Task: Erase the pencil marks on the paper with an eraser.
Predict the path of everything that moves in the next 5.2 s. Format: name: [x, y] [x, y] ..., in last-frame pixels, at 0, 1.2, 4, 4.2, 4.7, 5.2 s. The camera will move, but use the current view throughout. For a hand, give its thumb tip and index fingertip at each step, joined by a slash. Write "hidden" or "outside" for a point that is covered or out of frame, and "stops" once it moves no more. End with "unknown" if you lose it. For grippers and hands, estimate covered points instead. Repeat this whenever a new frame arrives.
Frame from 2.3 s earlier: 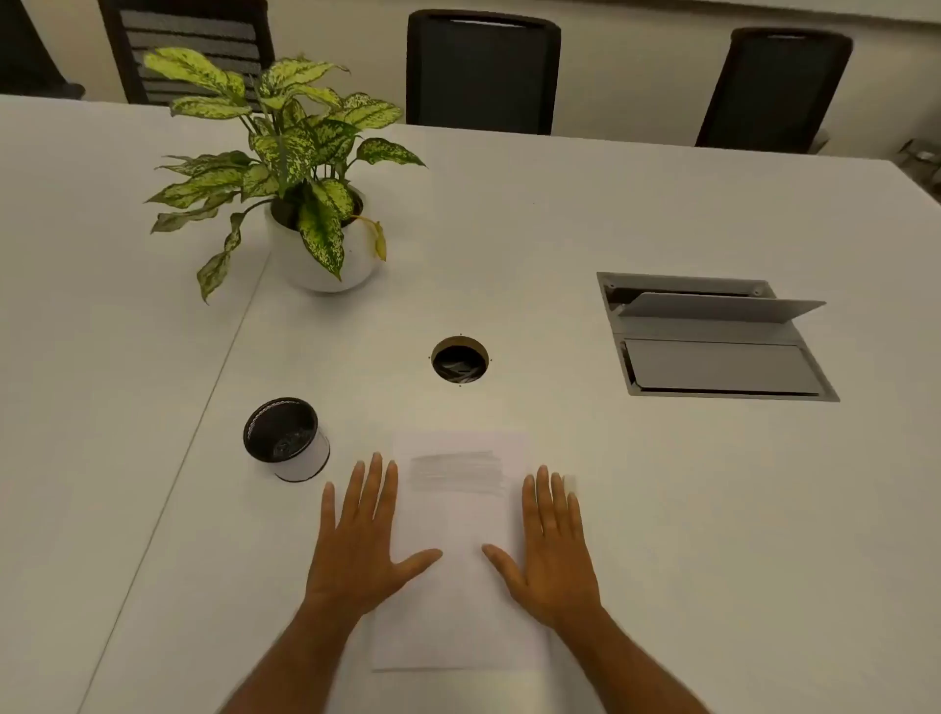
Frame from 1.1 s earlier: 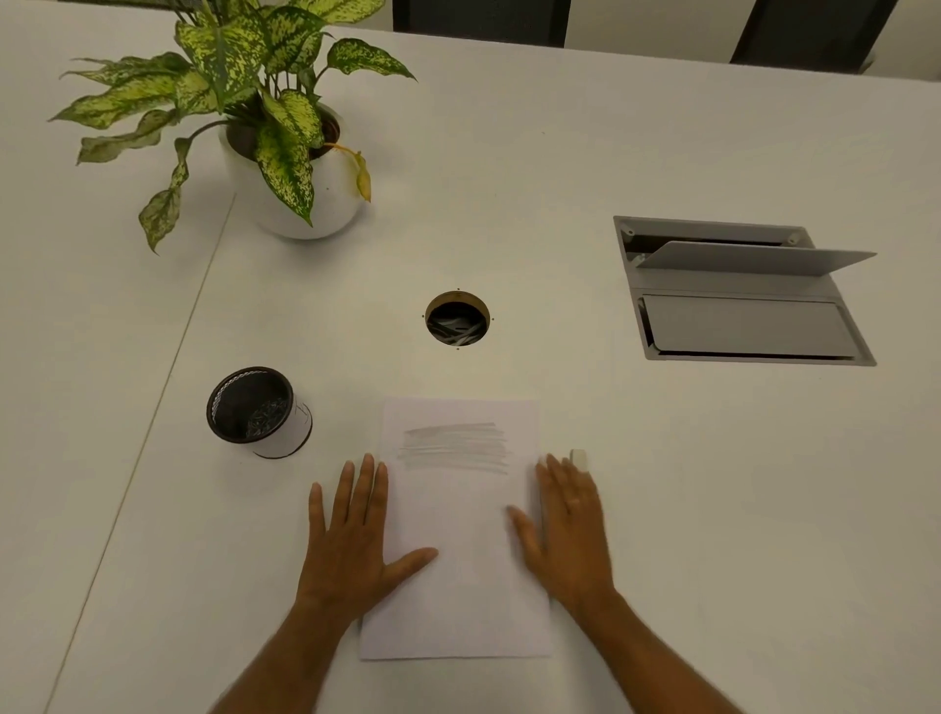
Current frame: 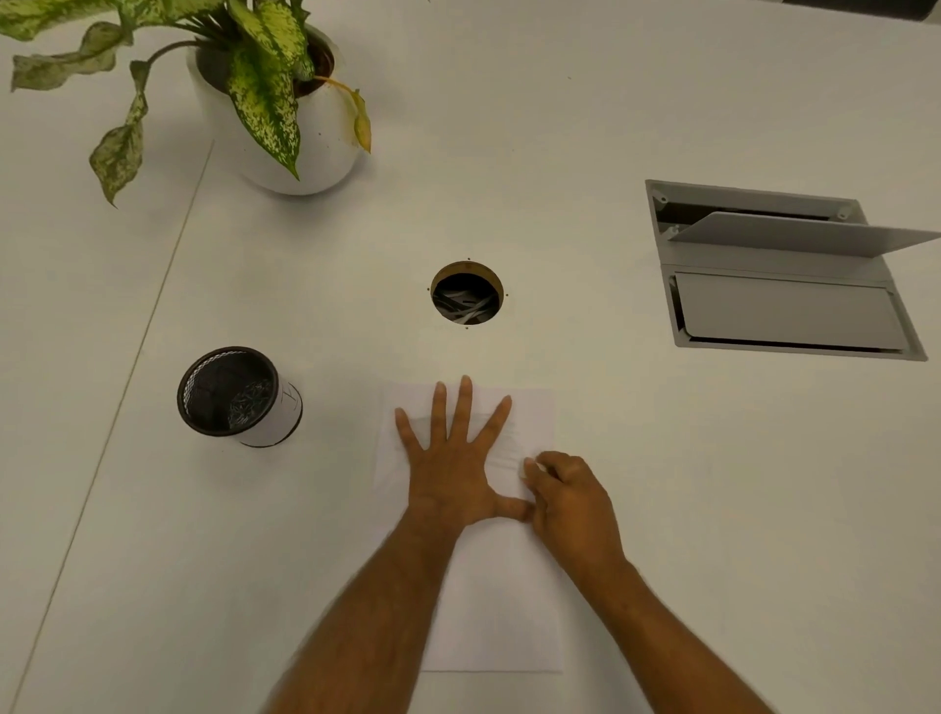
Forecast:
small white eraser: [538, 467] [535, 473] [508, 421] [508, 423] [508, 428] [509, 432]
right hand: [530, 463]/[527, 475] [536, 501]/[526, 477] [522, 447]/[517, 437] [539, 509]/[526, 489] [529, 456]/[530, 460] [536, 414]/[537, 417]

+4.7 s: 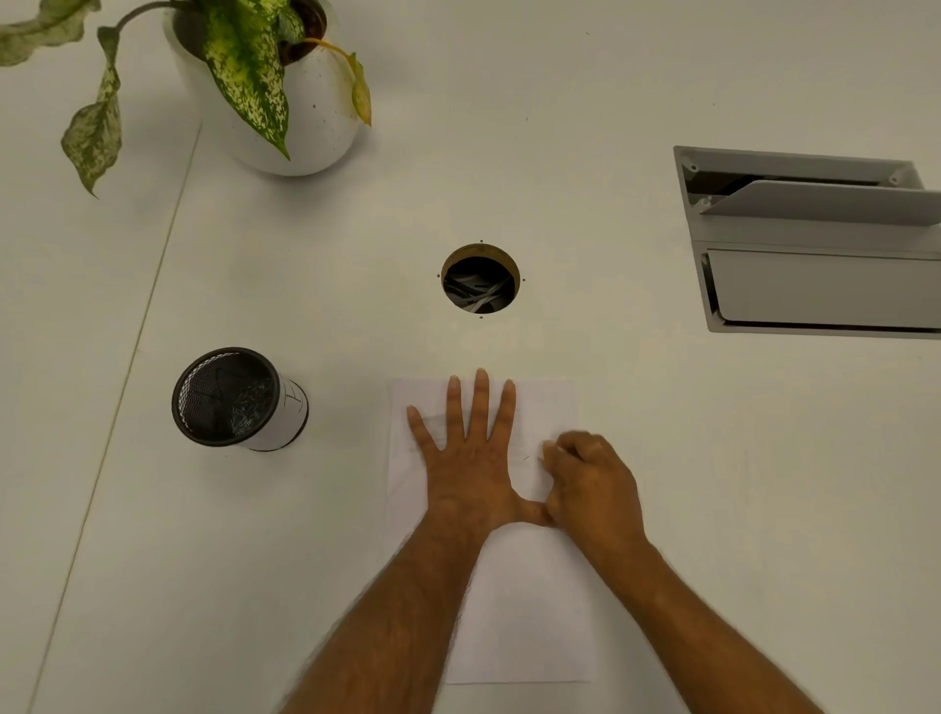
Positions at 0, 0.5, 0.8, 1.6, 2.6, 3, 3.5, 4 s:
small white eraser: [529, 425] [529, 431] [530, 434] [514, 412] [524, 477] [511, 412] [511, 432] [513, 475]
left hand: [564, 504]/[503, 381] [565, 507]/[503, 381] [557, 492]/[505, 380] [553, 490]/[500, 374] [545, 488]/[499, 373] [555, 491]/[498, 374] [549, 484]/[495, 373] [540, 477]/[494, 373]
right hand: [552, 456]/[552, 460] [558, 410]/[559, 412] [540, 443]/[538, 432] [525, 419]/[521, 416] [548, 506]/[531, 483] [526, 429]/[518, 422] [521, 450]/[514, 437] [525, 493]/[521, 490]

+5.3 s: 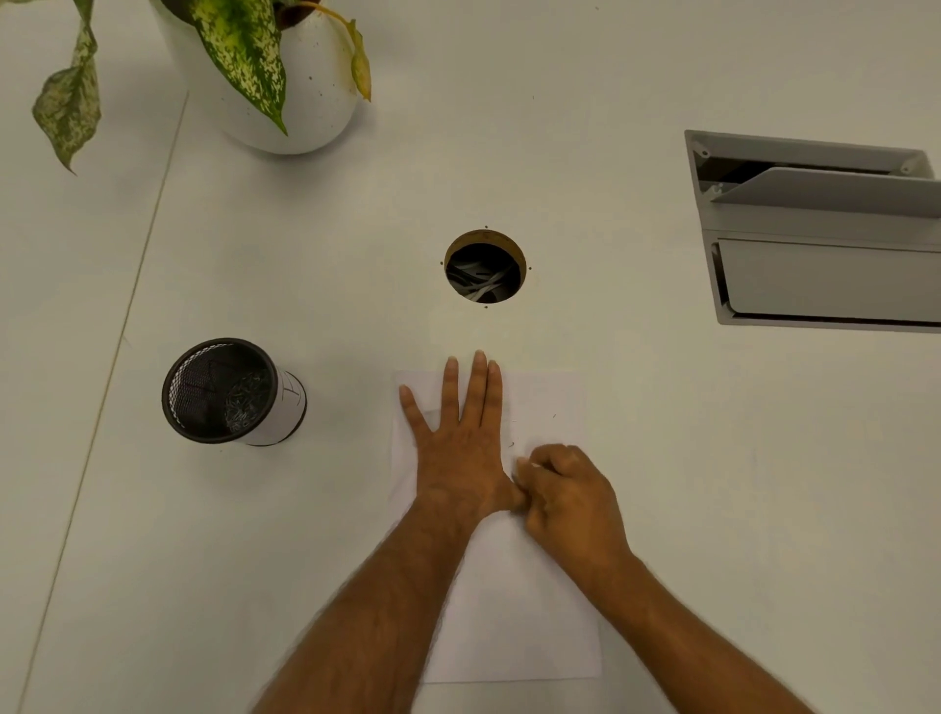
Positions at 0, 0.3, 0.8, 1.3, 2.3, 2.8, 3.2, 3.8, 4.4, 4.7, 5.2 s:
small white eraser: [515, 476] [506, 418] hidden hidden [529, 429] [529, 410] [509, 441] [497, 401] [496, 430] [493, 400] [495, 463]
left hand: [540, 471]/[487, 364] [555, 484]/[489, 364] [527, 452]/[488, 364] [540, 460]/[488, 364] [559, 493]/[487, 362] [538, 490]/[480, 366] [529, 486]/[472, 365] [532, 490]/[474, 367] [530, 483]/[472, 367] [532, 492]/[473, 367] [521, 470]/[471, 365]
right hand: [525, 478]/[523, 483] [512, 431]/[510, 429] [518, 481]/[515, 475] [514, 457]/[514, 459] [540, 449]/[538, 440] [543, 427]/[543, 426] [525, 460]/[519, 461] [509, 422]/[502, 416] [509, 445]/[504, 442] [507, 421]/[499, 415] [504, 471]/[506, 474]

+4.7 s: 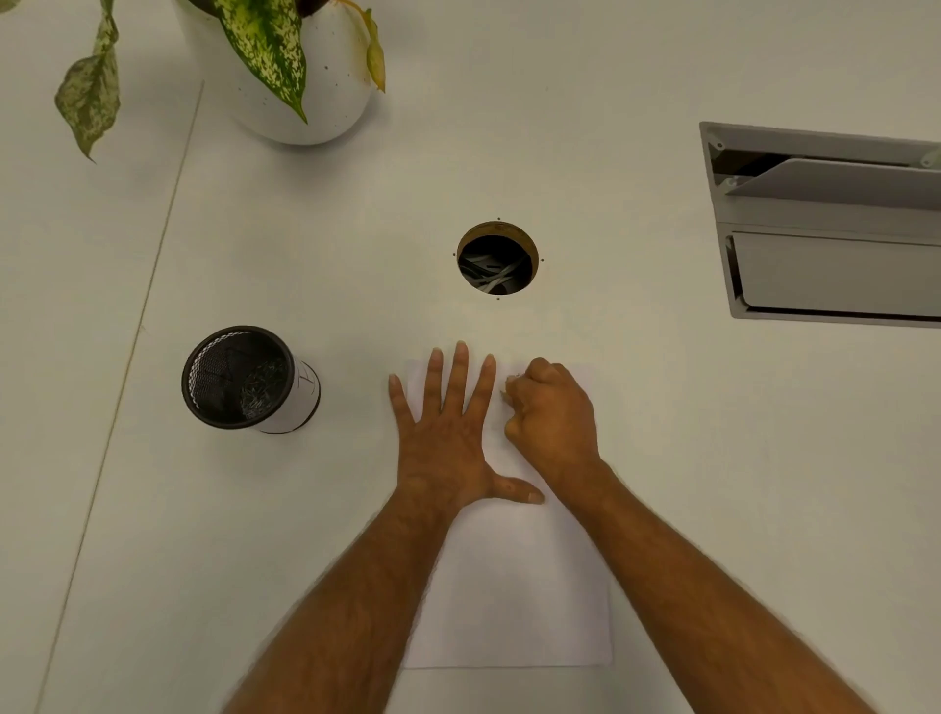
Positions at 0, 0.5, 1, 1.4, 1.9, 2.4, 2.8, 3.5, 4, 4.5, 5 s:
small white eraser: [504, 392] [506, 453] [504, 416] [500, 441] [496, 410] [496, 417] [497, 439] [491, 395] [488, 432] [491, 447] [490, 392]
left hand: [544, 483]/[485, 358] [533, 461]/[483, 356] [540, 472]/[482, 356] [529, 456]/[478, 354] [536, 469]/[480, 357] [540, 472]/[474, 356] [533, 462]/[472, 354] [543, 479]/[473, 358] [526, 454]/[469, 357] [521, 451]/[467, 357] [546, 486]/[468, 357]
right hand: [518, 412]/[511, 406] [515, 462]/[518, 464] [516, 433]/[514, 436] [511, 457]/[513, 460] [509, 430]/[506, 431] [514, 433]/[507, 433] [511, 454]/[510, 457] [502, 407]/[497, 415] [499, 442]/[499, 444] [503, 459]/[504, 466] [502, 406]/[496, 406]

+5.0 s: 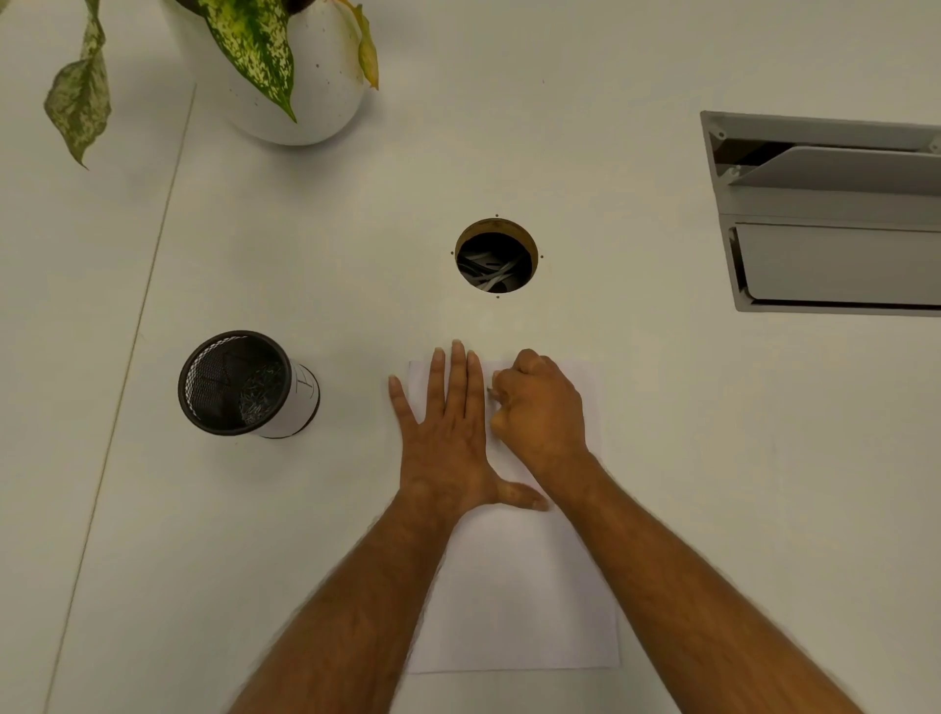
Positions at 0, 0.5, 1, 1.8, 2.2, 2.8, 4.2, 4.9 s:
small white eraser: [491, 392] [492, 388] [489, 408] [484, 399] [485, 446] [489, 459] [473, 393] [467, 398]
left hand: [549, 487]/[468, 357] [514, 471]/[472, 359] [513, 478]/[474, 355] [514, 481]/[472, 356] [510, 464]/[466, 352] [510, 474]/[467, 353] stops
right hand: [503, 406]/[497, 406] [507, 402]/[499, 399] [501, 419]/[502, 424] [497, 413]/[494, 413] [495, 454]/[501, 463] [506, 462]/[511, 476] [482, 404]/[481, 401] [479, 409]/[477, 411]

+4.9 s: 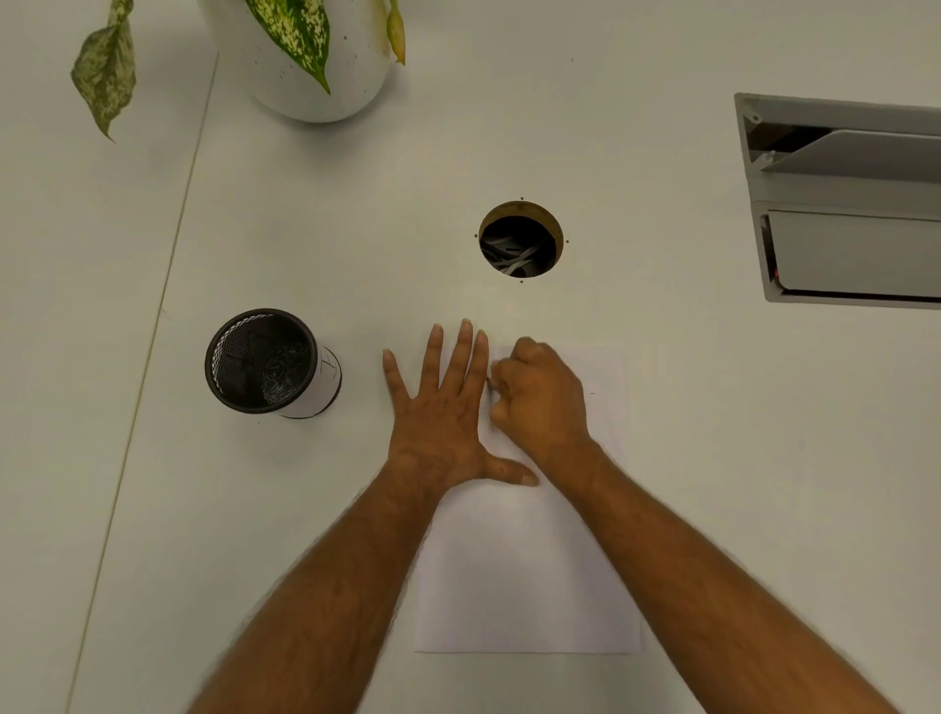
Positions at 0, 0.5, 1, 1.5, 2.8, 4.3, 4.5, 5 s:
small white eraser: [490, 383] [490, 443] [487, 366] [485, 441] [489, 430] [471, 397] [473, 376] [472, 441]
left hand: [537, 466]/[477, 335] [519, 445]/[474, 333] [538, 470]/[471, 334] [509, 433]/[467, 333] [512, 462]/[464, 346] [510, 468]/[462, 344] [511, 472]/[460, 342] [502, 453]/[456, 340]
right hand: [502, 395]/[500, 396] [505, 458]/[505, 465] [501, 375]/[497, 381] [501, 458]/[502, 464] [491, 445]/[505, 451] [484, 415]/[482, 412] [484, 383]/[481, 380] [475, 450]/[483, 450]

